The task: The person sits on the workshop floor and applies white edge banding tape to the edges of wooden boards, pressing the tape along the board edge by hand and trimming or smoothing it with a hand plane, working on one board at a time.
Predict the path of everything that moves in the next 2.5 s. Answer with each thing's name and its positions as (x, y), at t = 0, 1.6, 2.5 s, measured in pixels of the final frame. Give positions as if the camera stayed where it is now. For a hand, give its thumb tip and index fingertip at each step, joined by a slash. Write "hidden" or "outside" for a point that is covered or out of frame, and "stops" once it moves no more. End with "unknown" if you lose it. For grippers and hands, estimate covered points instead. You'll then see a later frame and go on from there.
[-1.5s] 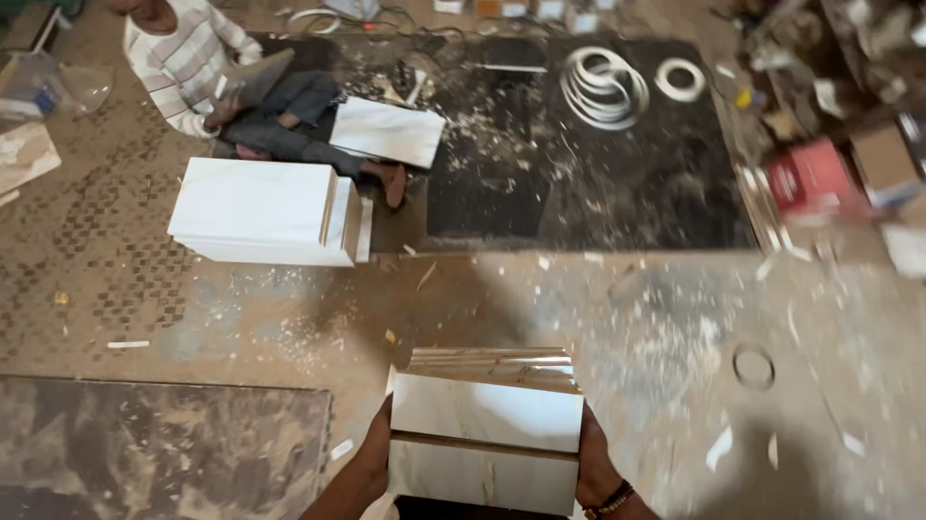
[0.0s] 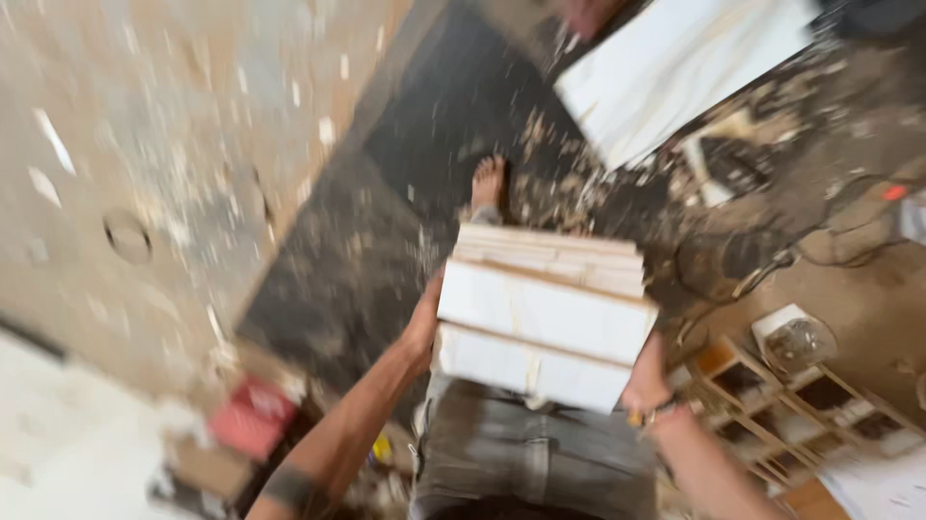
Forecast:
stack of narrow white marble-patterned boards: (541, 321) (520, 195) hidden
left hand: (443, 269)/(475, 270) (514, 283)/(505, 274) (503, 330)/(482, 338)
right hand: (632, 298)/(594, 287) (385, 152)/(375, 142) (453, 216)/(443, 209)

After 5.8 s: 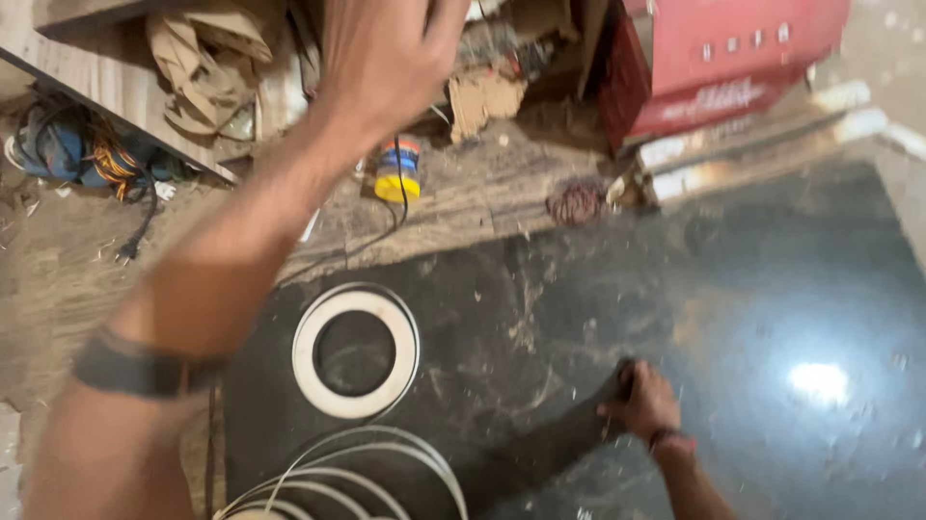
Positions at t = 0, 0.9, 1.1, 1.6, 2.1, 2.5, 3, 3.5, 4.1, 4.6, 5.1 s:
left hand: outside/(432, 3) outside outside unknown
right hand: (592, 405)/(620, 365) outside outside unknown

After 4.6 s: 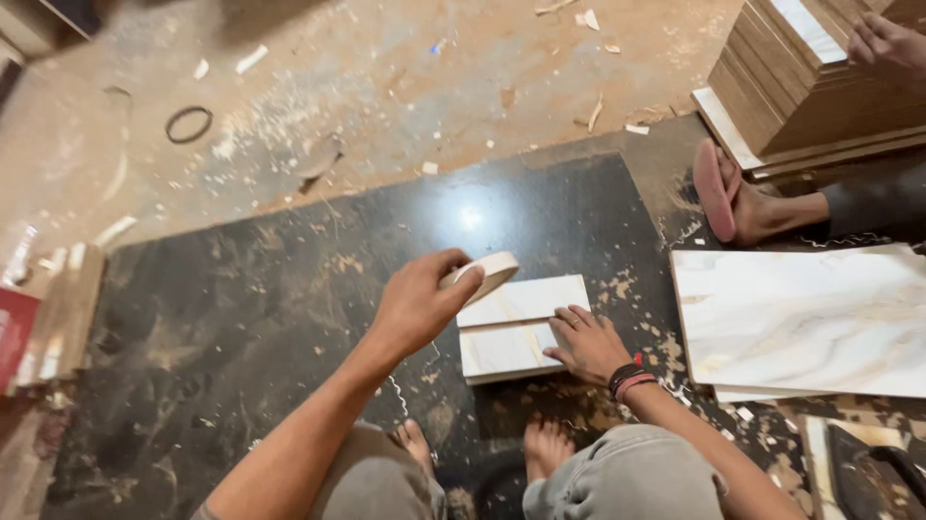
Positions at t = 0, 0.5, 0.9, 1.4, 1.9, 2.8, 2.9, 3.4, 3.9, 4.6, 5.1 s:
stack of narrow white marble-patterned boards: (521, 329) (530, 349) stops
thin roll of white edge banding tape: (480, 277) (451, 268) (467, 298) (495, 266) (492, 271) (475, 319) (466, 329) (421, 352) (432, 364) (447, 375) (457, 378)
left hand: (478, 273)/(468, 266) (448, 246)/(446, 257) (460, 259)/(463, 279) (480, 262)/(488, 262) (480, 264)/(483, 270) (465, 301)/(464, 299) (479, 314)/(474, 314) (432, 335)/(417, 343) (426, 354)/(406, 352) (447, 376)/(430, 374) (458, 379)/(443, 380)

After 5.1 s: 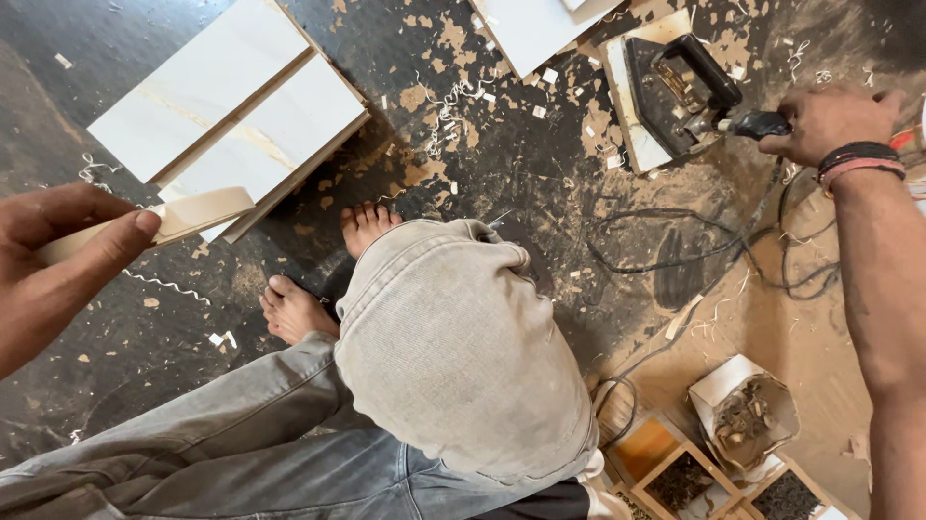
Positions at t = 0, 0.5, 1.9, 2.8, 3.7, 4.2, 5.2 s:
thin roll of white edge banding tape: (159, 224) (175, 220) outside outside outside outside outside
black power cord with plug: (755, 126) (735, 123) hidden hidden hidden hidden hidden
left hand: (151, 229)/(147, 237) (166, 226)/(155, 234) outside outside outside outside outside
right hand: (748, 145)/(779, 110) (737, 137)/(767, 112) outside outside outside outside outside

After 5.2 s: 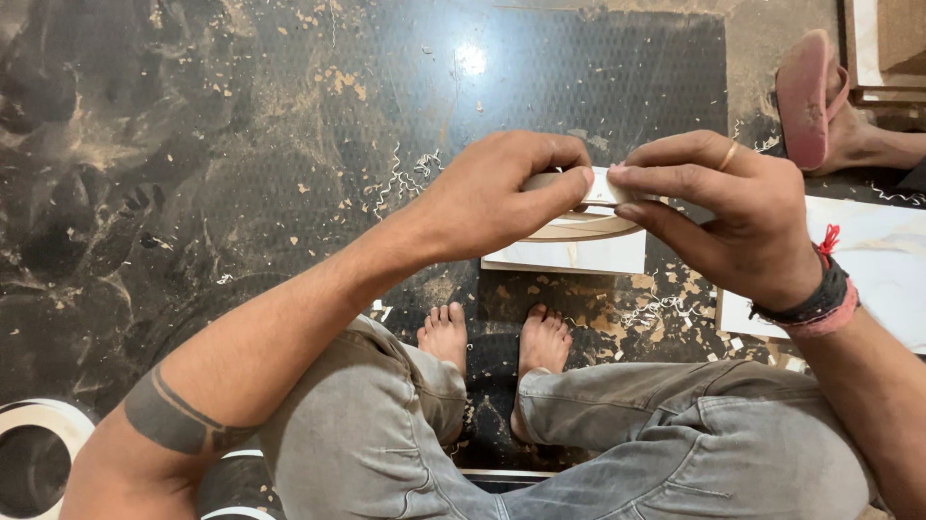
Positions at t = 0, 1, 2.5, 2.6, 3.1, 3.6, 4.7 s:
thin roll of white edge banding tape: (593, 202) (591, 215) (548, 209) (581, 202) (590, 163) (526, 74) (197, 230)
left hand: (588, 180)/(582, 187) (599, 176)/(597, 184) (552, 231)/(551, 192) (571, 219)/(566, 179) (596, 174)/(593, 152) outside/(461, 40) (180, 282)/(174, 288)
right hand: (622, 211)/(617, 173) (640, 183)/(636, 163) (626, 169)/(619, 152) (638, 171)/(630, 141) (685, 158)/(669, 117) (542, 289)/(517, 231) (567, 177)/(568, 158)

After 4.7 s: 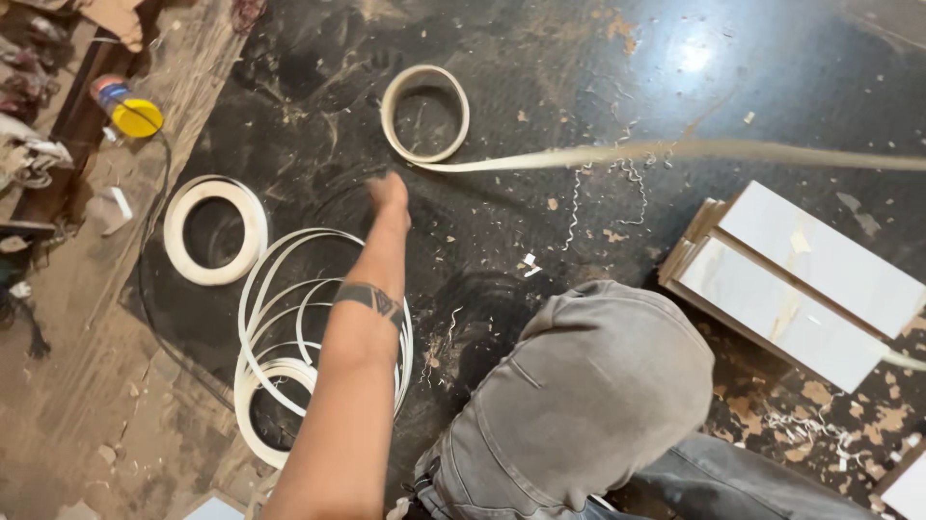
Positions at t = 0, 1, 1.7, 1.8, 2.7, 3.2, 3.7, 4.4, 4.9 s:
stack of narrow white marble-patterned boards: (796, 286) (796, 286) (817, 265) (825, 247) (870, 226) stops
thin roll of white edge banding tape: (425, 114) (438, 120) (457, 120) (457, 120) (530, 189) (528, 188) (466, 129) (470, 117) (489, 127)
narrow white marble-patterned board: hidden hidden hidden hidden (781, 237) (775, 238) (737, 317) (761, 310) (745, 297)
left hand: (391, 152)/(383, 154) (656, 335)/(652, 326) (678, 262)/(681, 264) (691, 249)/(693, 252) (596, 302)/(588, 280) (603, 309)/(603, 288) (672, 314)/(644, 292) (714, 320)/(718, 289) (715, 296)/(715, 266)
right hand: (863, 256)/(868, 234) (786, 362)/(784, 355) (885, 342)/(832, 311) (895, 326)/(838, 299) (782, 298)/(844, 254) (794, 307)/(809, 273) (775, 359)/(781, 326) (745, 332)/(758, 294) (784, 345)/(788, 319)

